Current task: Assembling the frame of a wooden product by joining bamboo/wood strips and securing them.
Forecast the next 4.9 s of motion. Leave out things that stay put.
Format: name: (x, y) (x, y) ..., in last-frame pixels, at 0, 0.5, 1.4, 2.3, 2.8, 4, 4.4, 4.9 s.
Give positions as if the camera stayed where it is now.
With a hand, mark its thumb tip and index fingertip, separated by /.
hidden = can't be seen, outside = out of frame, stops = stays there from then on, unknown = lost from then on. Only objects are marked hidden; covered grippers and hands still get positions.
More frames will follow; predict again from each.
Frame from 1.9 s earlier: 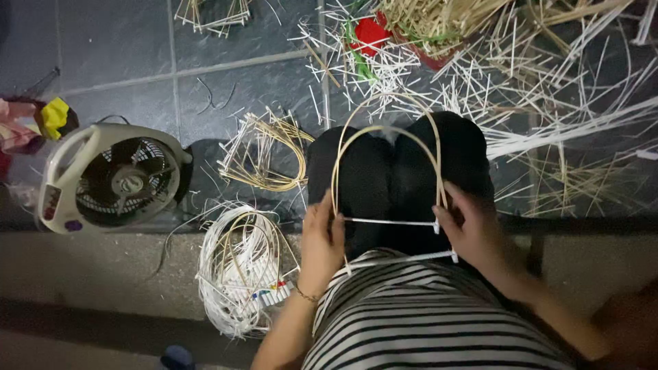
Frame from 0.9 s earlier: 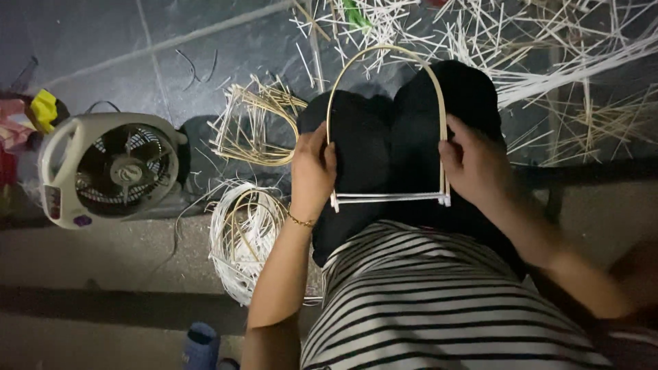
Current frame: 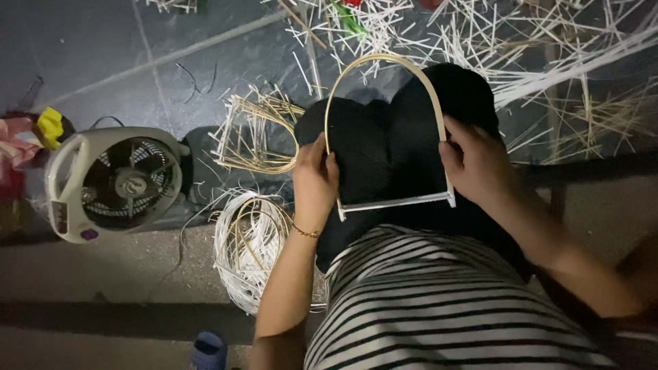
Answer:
pair of bamboo arch frames with white crossbars: (388, 135) (387, 134) (385, 131) (369, 133) (386, 138) (383, 143) (360, 169) (362, 169)
left hand: (330, 156)/(325, 134) (330, 158)/(324, 135) (330, 156)/(324, 134) (319, 167)/(314, 148) (332, 157)/(326, 144) (369, 168)/(356, 125) (316, 189)/(313, 171) unknown
right hand: (441, 146)/(443, 113) (441, 146)/(443, 113) (437, 145)/(443, 113) (427, 156)/(424, 136) (445, 142)/(447, 121) (398, 150)/(392, 135) (496, 90)/(491, 75) (499, 76)/(499, 76)

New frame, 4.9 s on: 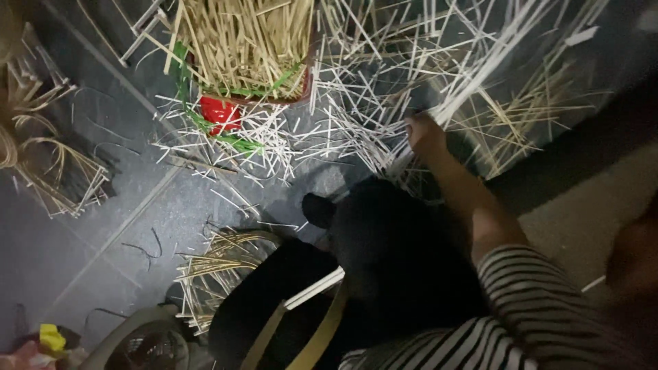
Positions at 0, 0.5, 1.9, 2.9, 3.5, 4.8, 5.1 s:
pair of bamboo arch frames with white crossbars: (296, 329) (298, 327) (287, 367) outside outside outside outside
long white binding strip: (437, 115) (406, 124) (247, 334) outside (278, 363) (297, 339) (312, 274)
right hand: (407, 124)/(408, 122) (402, 131)/(402, 129) (251, 349)/(234, 333) outside outside outside/(279, 360) (286, 310)/(308, 302)

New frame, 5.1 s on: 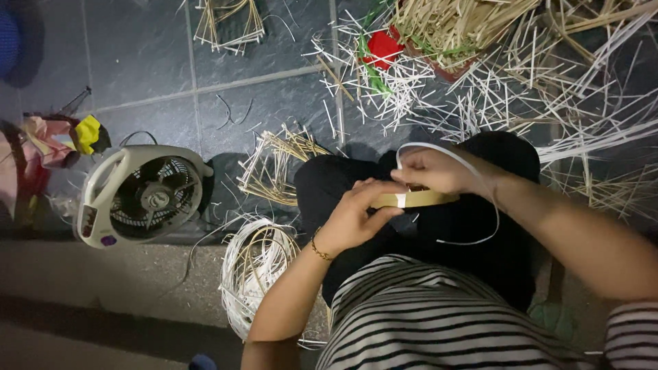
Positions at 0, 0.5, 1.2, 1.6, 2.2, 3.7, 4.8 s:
long white binding strip: (442, 150) (402, 206) (410, 186) (419, 165) (423, 172) (415, 181) (366, 169)
left hand: (399, 213)/(399, 191) (394, 210)/(398, 194) (402, 221)/(401, 194) (394, 214)/(398, 194) (399, 221)/(400, 200) (399, 215)/(404, 191) (385, 216)/(375, 193)
right hand: (399, 168)/(413, 177) (422, 231)/(412, 226) (408, 173)/(411, 176) (434, 182)/(441, 181) (408, 177)/(419, 179) (404, 171)/(409, 176) (366, 176)/(372, 179)

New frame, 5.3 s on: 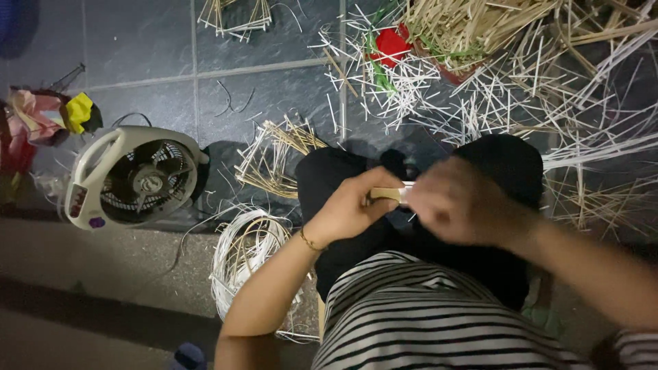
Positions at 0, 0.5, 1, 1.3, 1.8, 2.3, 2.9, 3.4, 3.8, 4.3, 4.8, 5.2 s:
pair of bamboo arch frames with white crossbars: (405, 193) (417, 191) (421, 196) (421, 195) (419, 199) (419, 192) (414, 194) (413, 198) (411, 200) stops
long white binding strip: (407, 191) (411, 232) (445, 185) (449, 158) (411, 172) (418, 211) (437, 165) (430, 197) (428, 177) (418, 183) (407, 191) (412, 193)
left hand: (394, 205)/(399, 187) (398, 204)/(406, 191) (410, 218)/(415, 193) (413, 211)/(412, 191) (409, 211)/(422, 189) (409, 205)/(420, 193) (420, 219)/(420, 195) (423, 212)/(406, 187) (425, 213)/(401, 188) stops
right hand: (412, 209)/(406, 201) (404, 244)/(407, 230) (451, 182)/(449, 181) (436, 169)/(434, 174) (418, 186)/(417, 194) (428, 231)/(416, 225) (430, 184)/(426, 179) (430, 185)/(415, 173) (415, 186)/(412, 173) (408, 196)/(407, 178) (411, 193)/(407, 177) (414, 193)/(412, 178)

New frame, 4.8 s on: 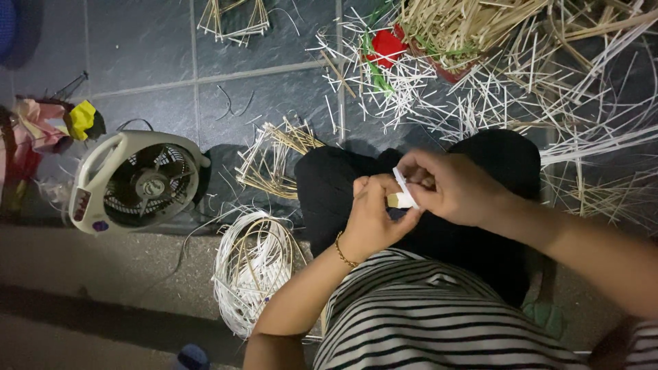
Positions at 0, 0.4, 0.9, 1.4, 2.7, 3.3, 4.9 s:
pair of bamboo arch frames with white crossbars: (405, 199) (406, 200) (408, 200) (412, 192) (408, 184) (412, 194) (411, 129)
long white binding strip: (404, 188) (409, 189) (420, 180) (405, 172) (439, 171) (423, 191) (433, 146)
left hand: (420, 210)/(398, 188) (420, 212)/(399, 187) (423, 211)/(398, 188) (415, 198)/(393, 171) (402, 195)/(390, 181) (409, 206)/(410, 178) (377, 167)/(383, 161)
right hand: (407, 190)/(403, 173) (411, 190)/(408, 175) (412, 195)/(410, 190) (426, 190)/(425, 169) (428, 182)/(428, 177) (443, 192)/(442, 175) (441, 155)/(441, 143)

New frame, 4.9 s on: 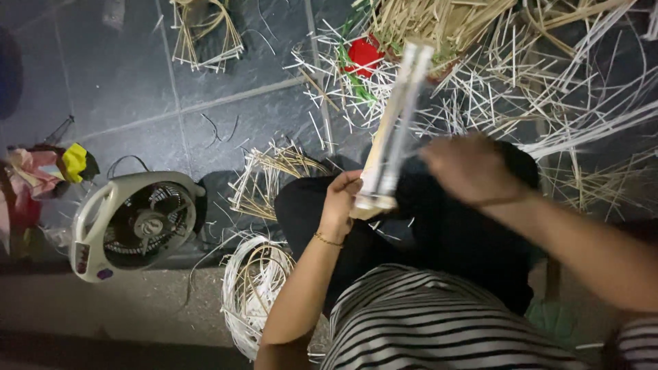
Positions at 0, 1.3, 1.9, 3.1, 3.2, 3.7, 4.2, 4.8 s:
pair of bamboo arch frames with white crossbars: (391, 139) (476, 207) (461, 190) (445, 175) (450, 180) (424, 174) (394, 177) (383, 164)
long white binding strip: (409, 158) (390, 190) (391, 186) (398, 186) (398, 184) (401, 184) (415, 211) (411, 170)
left hand: (361, 180)/(367, 174) (386, 189)/(388, 183) (386, 190)/(391, 184) (392, 186)/(397, 182) (393, 186)/(397, 182) (395, 185)/(401, 178) (397, 181)/(407, 190) (385, 180)/(403, 183)
right hand: (417, 167)/(416, 154) (396, 202)/(391, 192) (399, 200)/(394, 191) (404, 173)/(411, 168) (403, 171)/(411, 169) (432, 165)/(436, 157) (399, 171)/(403, 160) (414, 182)/(412, 180)

